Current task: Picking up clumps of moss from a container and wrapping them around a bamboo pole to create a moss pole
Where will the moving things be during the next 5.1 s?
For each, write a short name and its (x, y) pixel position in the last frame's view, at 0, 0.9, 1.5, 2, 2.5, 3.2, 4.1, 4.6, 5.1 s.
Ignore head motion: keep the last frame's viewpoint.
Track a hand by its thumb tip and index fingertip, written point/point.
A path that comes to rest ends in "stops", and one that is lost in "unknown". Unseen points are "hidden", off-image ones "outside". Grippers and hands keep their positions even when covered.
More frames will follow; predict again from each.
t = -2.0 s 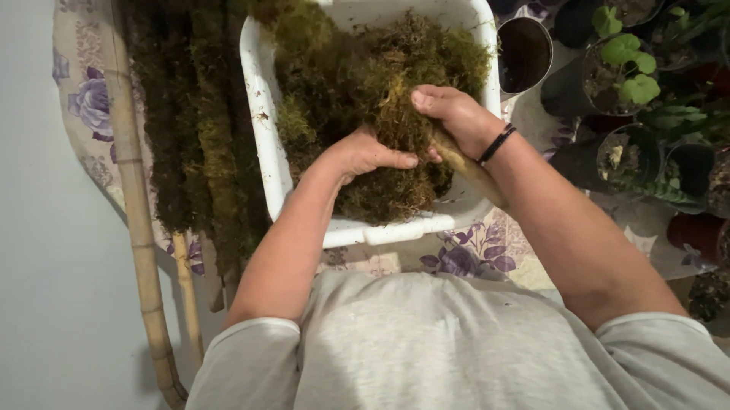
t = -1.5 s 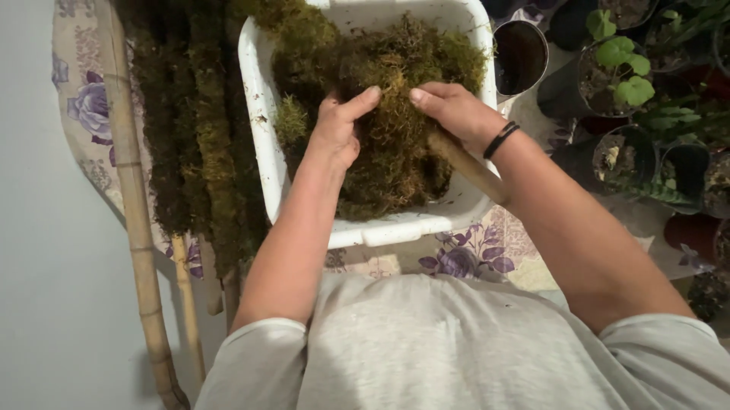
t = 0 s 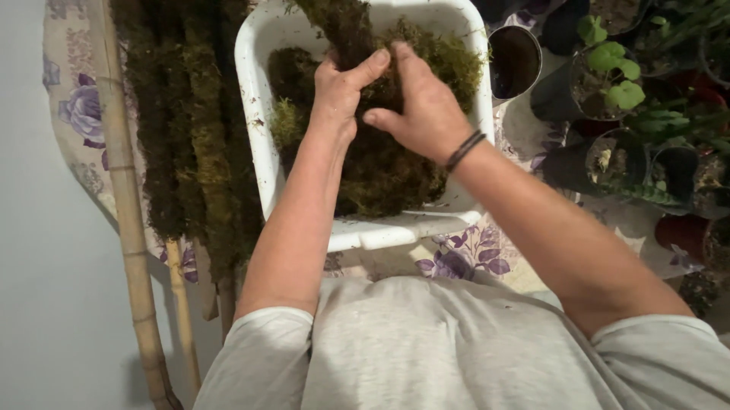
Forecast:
bamboo pole partly wrapped in moss: (399, 100) (417, 110) (417, 115) (416, 122) (413, 122) (422, 116) (425, 127) (425, 113) (429, 114)
clump of green-brown moss: (382, 89) (394, 116) (390, 117) (388, 123) (385, 116) (396, 98) (402, 102) (401, 98) (403, 95)
left hand: (386, 56)/(373, 45) (402, 138)/(403, 111) (395, 160)/(391, 141) (404, 172)/(363, 137) (379, 136)/(338, 103) (403, 136)/(392, 121) (422, 140)/(413, 121) (416, 139)/(400, 124) (390, 125)/(380, 111)
right hand: (365, 118)/(396, 43) (413, 103)/(416, 79) (405, 101)/(415, 108) (402, 108)/(413, 114) (403, 108)/(410, 100) (424, 139)/(437, 132) (440, 126)/(441, 156) (425, 134)/(435, 113) (429, 132)/(430, 125)

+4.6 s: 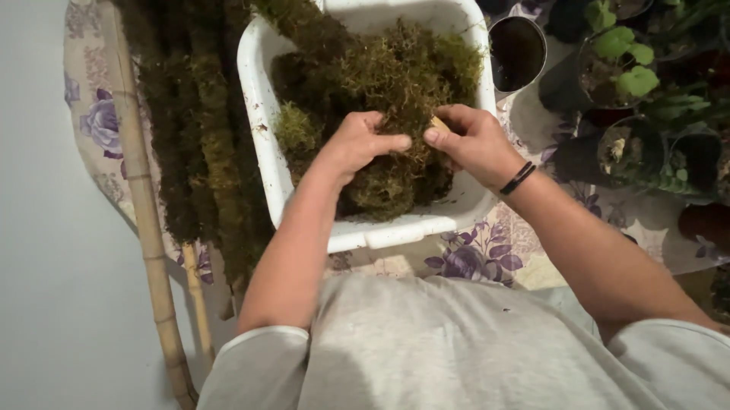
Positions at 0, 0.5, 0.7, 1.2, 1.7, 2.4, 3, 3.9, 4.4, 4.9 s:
bamboo pole partly wrapped in moss: (424, 114) (428, 114) (424, 124) (425, 122) (421, 122) (422, 120) (430, 127) (428, 122) (421, 123) (422, 120)
clump of green-brown moss: (399, 100) (402, 97) (401, 96) (399, 88) (404, 98) (405, 100) (405, 114) (396, 104) (396, 98) (398, 97)
left hand: (415, 141)/(400, 126) (391, 127)/(381, 114) (407, 127)/(398, 116) (394, 121)/(385, 114) (400, 137)/(386, 121) (407, 131)/(400, 119) (412, 146)/(396, 132) (400, 121)/(393, 104) (381, 128)/(373, 116) (410, 142)/(372, 111)
right hand: (425, 135)/(434, 113) (429, 133)/(430, 125) (435, 131)/(436, 140) (419, 122)/(429, 103) (415, 129)/(431, 126) (419, 162)/(443, 115) (439, 112)/(435, 135) (428, 103)/(421, 124) (409, 135)/(422, 113) (422, 128)/(429, 143)

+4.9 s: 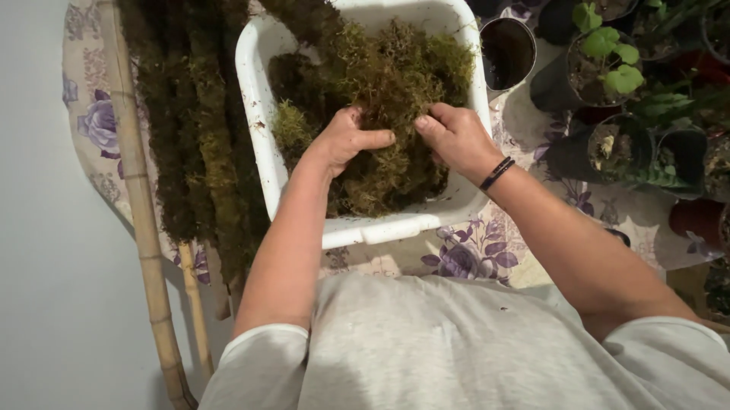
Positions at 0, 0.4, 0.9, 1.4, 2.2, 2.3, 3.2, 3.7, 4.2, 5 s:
bamboo pole partly wrapped in moss: (417, 114) (421, 106) (417, 101) (409, 96) (406, 102) (408, 101) (411, 98) (412, 97) (415, 99) (422, 110)
clump of green-brown moss: (394, 91) (395, 89) (395, 74) (378, 60) (386, 67) (392, 66) (396, 70) (401, 79) stops
left hand: (406, 134)/(369, 106) (410, 179)/(382, 133) (390, 83)/(383, 70) (397, 84)/(382, 81) (354, 41)/(329, 30) (361, 39)/(361, 30) (365, 53)/(391, 18) (395, 29)/(400, 50) (384, 43)/(379, 7) (372, 35)/(368, 39)
right hand: (418, 121)/(425, 137) (425, 112)/(426, 126) (421, 99)/(433, 119) (373, 127)/(402, 44) (383, 115)/(422, 65) (385, 123)/(417, 84) (405, 121)/(421, 116) (377, 141)/(413, 84) (403, 122)/(422, 105) (431, 155)/(446, 119)

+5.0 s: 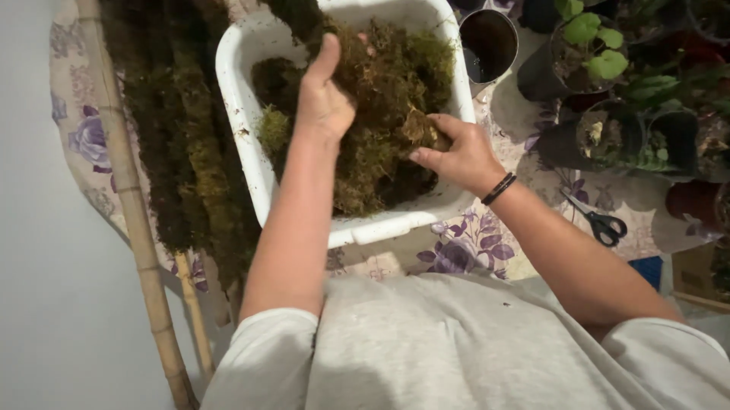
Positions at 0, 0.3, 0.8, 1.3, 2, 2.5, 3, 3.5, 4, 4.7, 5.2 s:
bamboo pole partly wrapped in moss: (399, 112) (405, 109) (405, 109) (402, 104) (398, 104) (402, 104) (400, 103) (406, 101) (400, 109) (397, 96) (398, 96)
clump of green-brown moss: (376, 85) (382, 86) (394, 105) (396, 101) (392, 95) (387, 107) (382, 114) (386, 97) (384, 86) (374, 97) (373, 100)
left hand: (337, 43)/(342, 44) (392, 144)/(381, 116) (387, 116)/(390, 103) (388, 98)/(386, 96) (393, 93)/(387, 93) (396, 162)/(367, 114) (345, 191)/(352, 134) (382, 128)/(368, 106) (386, 109)/(371, 88) (370, 165)/(364, 124) (358, 171)/(362, 132)
right hand: (411, 156)/(425, 119) (411, 157)/(425, 110) (416, 149)/(428, 95) (419, 118)/(425, 93) (417, 98)/(413, 81) (402, 114)/(411, 88) (402, 112)/(414, 87) (412, 103)/(416, 91) (408, 94)/(407, 79) (381, 79)/(407, 103) (383, 78)/(404, 97)

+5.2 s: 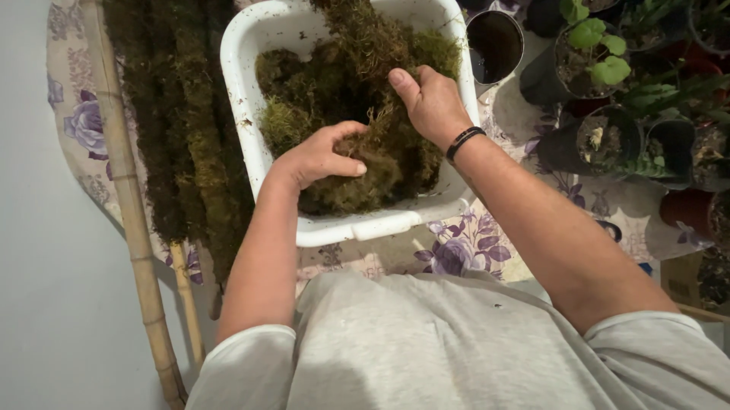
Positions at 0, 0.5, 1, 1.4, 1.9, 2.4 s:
bamboo pole partly wrapped in moss: (407, 91) (411, 95) (408, 100) (409, 94) (392, 108) (390, 107)
clump of green-brown moss: (382, 93) (394, 89) (388, 75) (384, 67) (371, 89) (372, 83)
left hand: (365, 165)/(369, 127) (395, 117)/(388, 114) (398, 102)/(363, 83) (392, 117)/(387, 98) (387, 142)/(364, 112) (389, 143)/(386, 135)
right hand: (394, 72)/(412, 93) (406, 65)/(405, 70) (408, 61)/(415, 67) (395, 73)/(422, 97) (387, 78)/(386, 92) (358, 109)/(396, 106)

